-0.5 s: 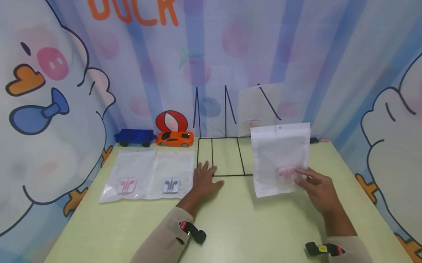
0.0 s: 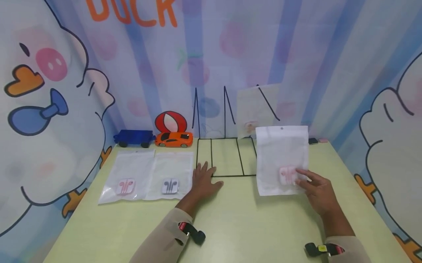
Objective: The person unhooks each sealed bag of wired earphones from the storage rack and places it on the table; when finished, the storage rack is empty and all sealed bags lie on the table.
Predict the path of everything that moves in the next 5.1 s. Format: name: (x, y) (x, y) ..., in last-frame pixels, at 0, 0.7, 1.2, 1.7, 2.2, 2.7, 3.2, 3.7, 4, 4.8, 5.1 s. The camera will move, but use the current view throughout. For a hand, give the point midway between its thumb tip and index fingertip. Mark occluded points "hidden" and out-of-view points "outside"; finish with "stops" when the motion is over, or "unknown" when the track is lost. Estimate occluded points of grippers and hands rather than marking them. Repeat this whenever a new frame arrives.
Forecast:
white sealed bag with pink earphones: (282, 160) (285, 164) (287, 168) (286, 171) (277, 171) stops
right hand: (288, 171) (291, 169) (295, 170) (294, 174) (296, 177) (292, 163) (277, 143) (272, 130) (268, 126) (258, 127) (254, 132)

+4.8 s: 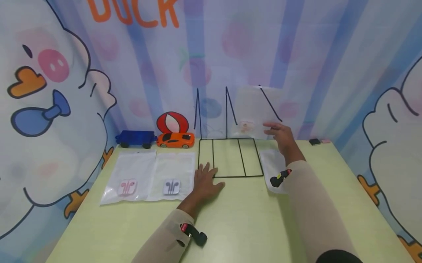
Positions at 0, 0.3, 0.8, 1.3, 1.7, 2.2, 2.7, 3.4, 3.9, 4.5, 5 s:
glossy sealed bag with pink earphones: (258, 113) (259, 113) (258, 114) (261, 123) (265, 129) (269, 136) (273, 143) (279, 153) (284, 157) (305, 159) (313, 165)
right hand: (260, 127) (256, 133) (256, 135) (262, 140) (267, 146) (273, 153) (276, 160) (281, 170) (285, 173) (304, 175) (320, 173)

